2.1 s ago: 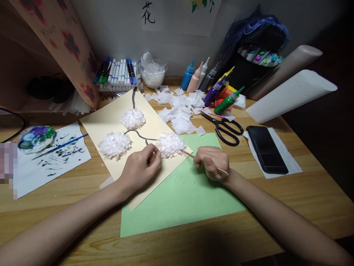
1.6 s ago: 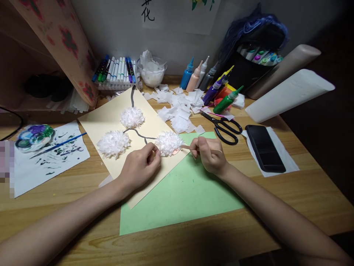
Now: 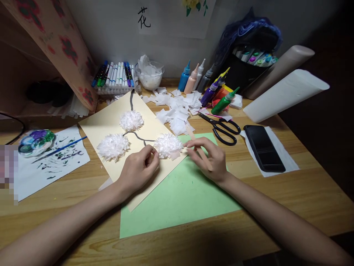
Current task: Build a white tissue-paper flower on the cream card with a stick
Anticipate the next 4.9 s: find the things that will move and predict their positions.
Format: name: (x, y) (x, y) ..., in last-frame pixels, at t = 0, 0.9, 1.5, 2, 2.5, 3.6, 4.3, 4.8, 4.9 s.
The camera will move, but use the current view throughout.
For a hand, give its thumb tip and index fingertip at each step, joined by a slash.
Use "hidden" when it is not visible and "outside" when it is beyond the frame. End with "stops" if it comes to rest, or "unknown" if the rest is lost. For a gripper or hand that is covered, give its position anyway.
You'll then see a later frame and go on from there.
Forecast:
wooden craft stick: (200, 150) (199, 155) (208, 141) (186, 129) (190, 131) (211, 113) (205, 141) (189, 153) (189, 153)
small white tissue square: hidden hidden hidden hidden hidden (195, 111) (182, 150) (175, 157) (175, 158)
left hand: (156, 156)/(155, 159) (157, 156)/(155, 159) (157, 156)/(155, 160) (157, 156)/(155, 160) (156, 156)/(155, 160) (156, 156)/(155, 160) (156, 156)/(154, 160) (164, 169)/(171, 163) (165, 169)/(171, 160)
right hand: (193, 150)/(190, 150) (194, 145)/(192, 164) (199, 137)/(195, 145) (180, 130)/(180, 130) (182, 134)/(183, 131) (201, 112)/(203, 113) (191, 147)/(199, 144) (183, 156)/(183, 157) (183, 157)/(183, 156)

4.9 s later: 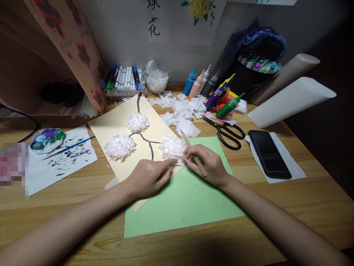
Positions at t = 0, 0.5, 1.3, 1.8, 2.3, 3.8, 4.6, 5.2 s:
wooden craft stick: (195, 155) (204, 177) (202, 164) (207, 168) (194, 150) (203, 159) (193, 135) (214, 128)
left hand: (170, 170)/(176, 162) (169, 169)/(177, 158) (170, 170)/(166, 175) stops
right hand: (188, 159)/(188, 158) (204, 177)/(195, 182) (199, 154)/(193, 170) (209, 160)/(199, 175) (188, 135)/(188, 158) (198, 149)/(197, 167) (186, 139)/(186, 136) (202, 129)/(206, 127)

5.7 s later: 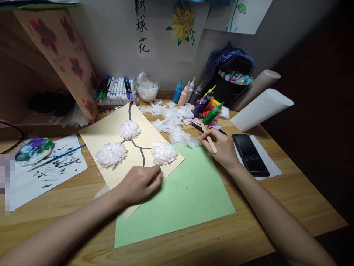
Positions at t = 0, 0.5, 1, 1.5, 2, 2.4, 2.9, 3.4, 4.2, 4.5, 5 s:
wooden craft stick: (209, 138) (208, 151) (192, 156) (197, 169) (195, 162) (198, 167) (195, 152) (211, 146) (194, 158) (186, 161) (205, 175)
small white tissue square: (194, 142) (191, 158) (175, 160) (174, 160) hidden hidden hidden hidden hidden hidden hidden
small white tissue square: hidden hidden hidden (189, 144) (189, 144) (189, 144) (191, 145) (193, 145) (176, 161) (173, 161) (173, 162)
right hand: (202, 140)/(202, 139) (196, 157)/(203, 155) (185, 156)/(185, 157) (195, 163)/(191, 177) (193, 153)/(191, 170) (197, 159)/(194, 175) (196, 139)/(191, 161) (199, 143)/(200, 147) (183, 162)/(187, 161) (177, 161)/(179, 162) (208, 170)/(202, 183)

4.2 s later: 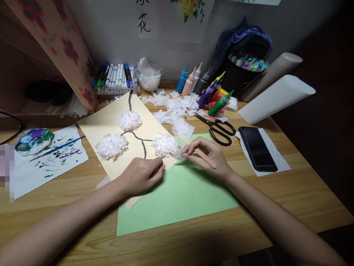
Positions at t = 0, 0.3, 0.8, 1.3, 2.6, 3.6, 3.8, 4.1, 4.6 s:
wooden craft stick: (197, 151) (189, 154) (210, 168) (199, 164) (197, 162) (203, 165) (198, 163) (198, 156) (203, 161)
right hand: (186, 155)/(190, 154) (180, 154)/(182, 154) (213, 164)/(206, 177) (196, 158)/(192, 171) (197, 154)/(192, 169) (202, 156)/(196, 171) (197, 154)/(193, 170) (193, 142)/(194, 164) (202, 150)/(197, 170)

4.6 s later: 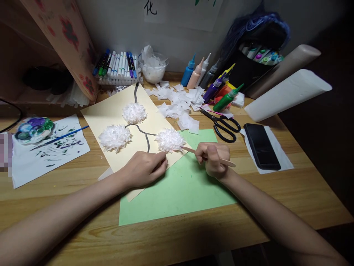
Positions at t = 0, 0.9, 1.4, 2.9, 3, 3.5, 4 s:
wooden craft stick: (209, 156) (229, 132) (215, 130) (197, 164) (197, 164) (193, 157) (197, 162)
small white tissue square: hidden (194, 129) (196, 126) (172, 153) (171, 154) hidden hidden
right hand: (208, 144)/(201, 165) (219, 123)/(214, 138) (203, 132)/(208, 131) (197, 163)/(185, 170) (196, 163)/(185, 169) (188, 147)/(182, 162) (196, 154)/(186, 168)

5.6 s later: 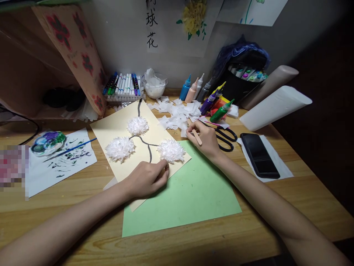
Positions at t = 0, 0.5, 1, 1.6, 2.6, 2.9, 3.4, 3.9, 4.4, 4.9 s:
wooden craft stick: (195, 134) (191, 137) (196, 133) (192, 159) (199, 176) (195, 168) (200, 165) (198, 167) (198, 158) (206, 135)
small white tissue square: (184, 132) (181, 135) (183, 135) (177, 164) (176, 162) hidden hidden hidden hidden hidden
right hand: (189, 133)/(189, 132) (185, 138)/(185, 135) (189, 132)/(189, 131) (185, 163)/(185, 163) (195, 173)/(190, 181) (188, 163)/(188, 175) (193, 156)/(193, 173) (191, 158)/(191, 174) (193, 147)/(192, 168) (198, 138)/(199, 134)

